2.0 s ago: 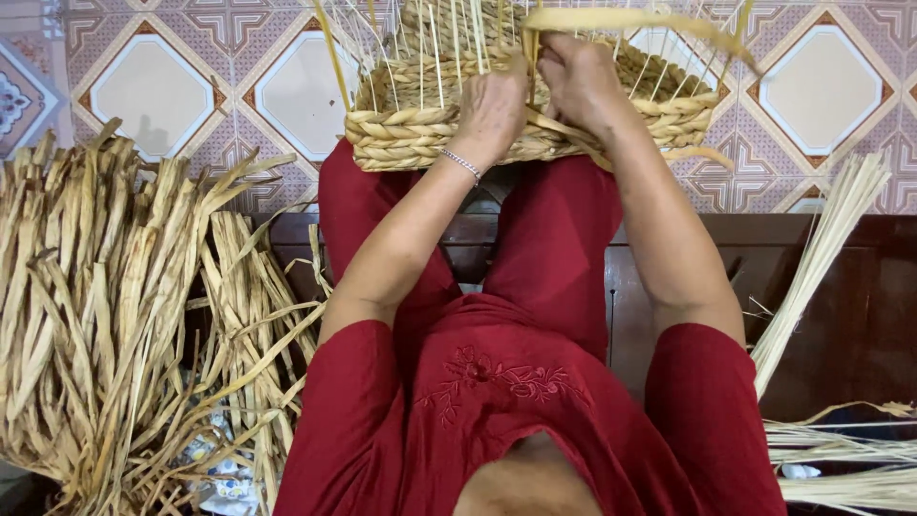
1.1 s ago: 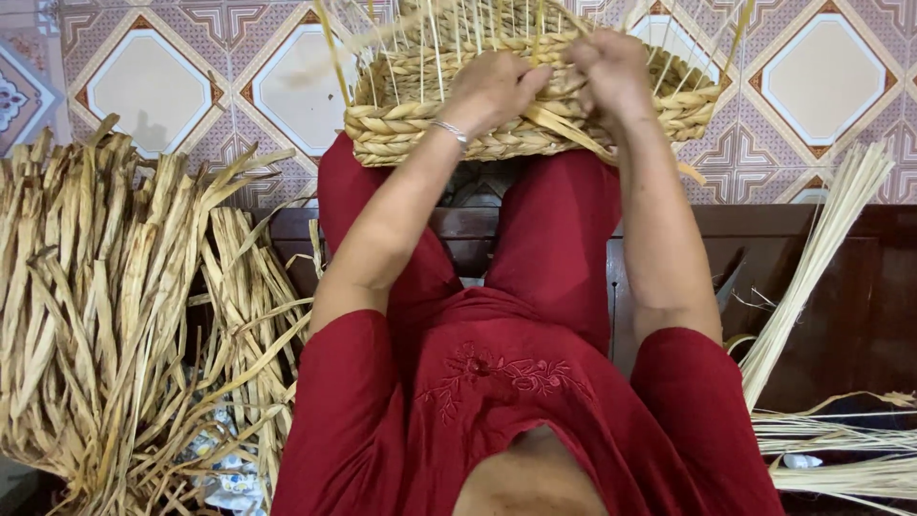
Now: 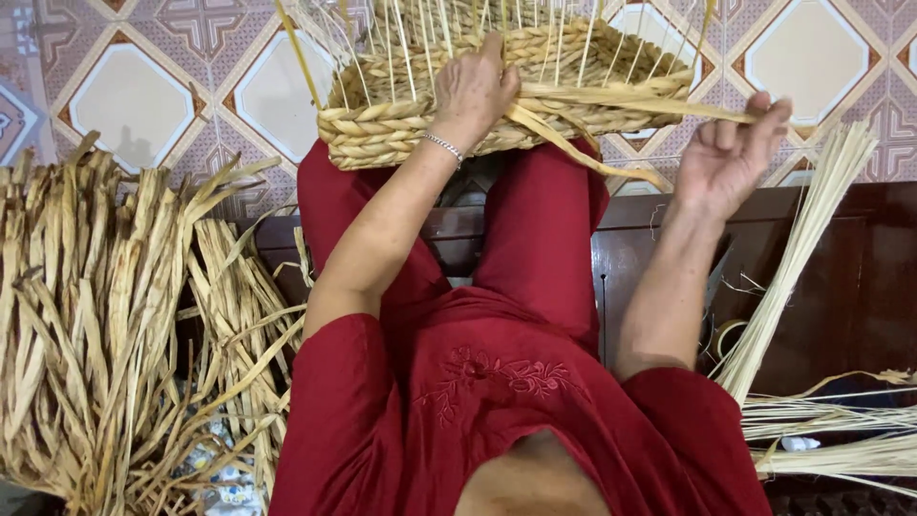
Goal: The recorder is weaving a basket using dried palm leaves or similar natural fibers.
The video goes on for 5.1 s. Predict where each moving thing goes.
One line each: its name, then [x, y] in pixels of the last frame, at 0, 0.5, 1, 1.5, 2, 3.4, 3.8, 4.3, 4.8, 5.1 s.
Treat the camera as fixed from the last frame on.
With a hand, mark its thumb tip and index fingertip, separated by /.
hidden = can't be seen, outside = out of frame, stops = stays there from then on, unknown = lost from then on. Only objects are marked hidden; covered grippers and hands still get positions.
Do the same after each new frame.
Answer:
long dried fiber weaving strand: [645, 103] [603, 95] [574, 95] [674, 135] [620, 177] [734, 58] [589, 85] [586, 105] [588, 101] [597, 81]
left hand: [504, 65]/[493, 57] [537, 56]/[517, 62] [520, 101]/[536, 77] [553, 116]/[535, 97] [524, 95]/[521, 95] [554, 125]/[562, 87] [547, 80]/[550, 71] [548, 72]/[542, 60] [537, 67]/[549, 56] [540, 102]/[573, 71]
right hand: [783, 110]/[767, 101] [550, 136]/[565, 110] [581, 105]/[577, 92] [582, 75]/[590, 84] [554, 85]/[598, 86] [601, 61]/[609, 67] [584, 81]/[605, 67] [589, 91]/[611, 92] [598, 116]/[609, 103] [609, 80]/[614, 66]

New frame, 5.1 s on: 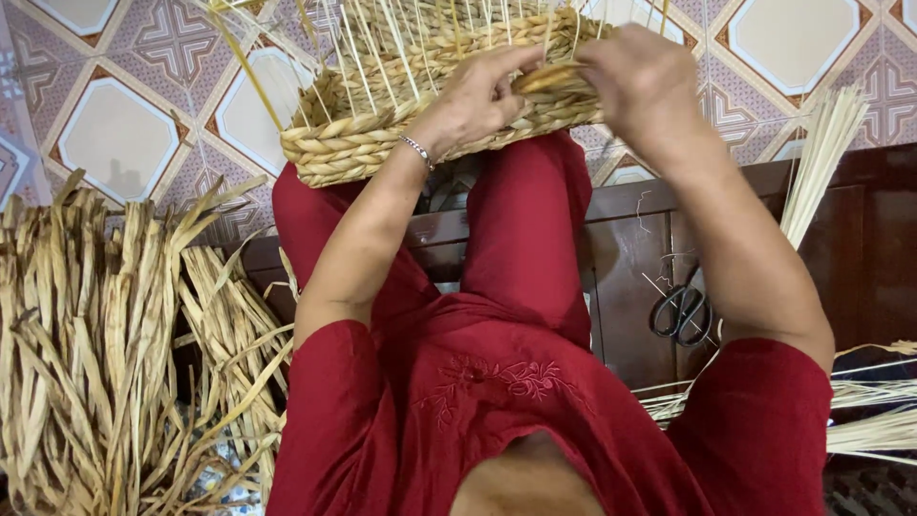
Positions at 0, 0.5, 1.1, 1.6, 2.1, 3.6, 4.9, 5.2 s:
long dried fiber weaving strand: [566, 75] [607, 62] [573, 92] [586, 95] [654, 40] [615, 87] [608, 86] [622, 82]
left hand: [516, 100]/[546, 66] [540, 68]/[540, 67] [535, 68]/[528, 63] [544, 70]/[560, 48] [574, 112]/[558, 91] [552, 59]/[569, 46] [558, 61]/[556, 48] [547, 60]/[569, 11]
right hand: [578, 73]/[581, 58] [596, 64]/[602, 53] [575, 80]/[594, 65] [592, 109]/[601, 82] [607, 47]/[619, 39] [600, 103]/[603, 76] [618, 84]/[620, 85] [623, 90]/[649, 86]

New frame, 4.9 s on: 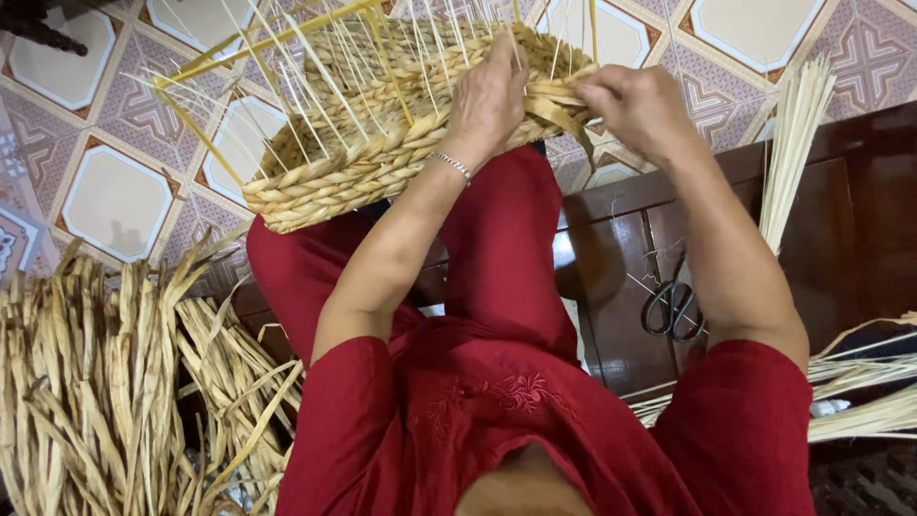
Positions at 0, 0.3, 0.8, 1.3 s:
long dried fiber weaving strand: [570, 92] [580, 88] [669, 89] [674, 34]
left hand: [520, 72]/[515, 60] [508, 73]/[522, 25] [535, 74]/[537, 78] [552, 105]/[554, 93]
right hand: [579, 88]/[582, 89] [582, 95]/[607, 88] [590, 95]/[605, 91] [581, 56]/[601, 51]

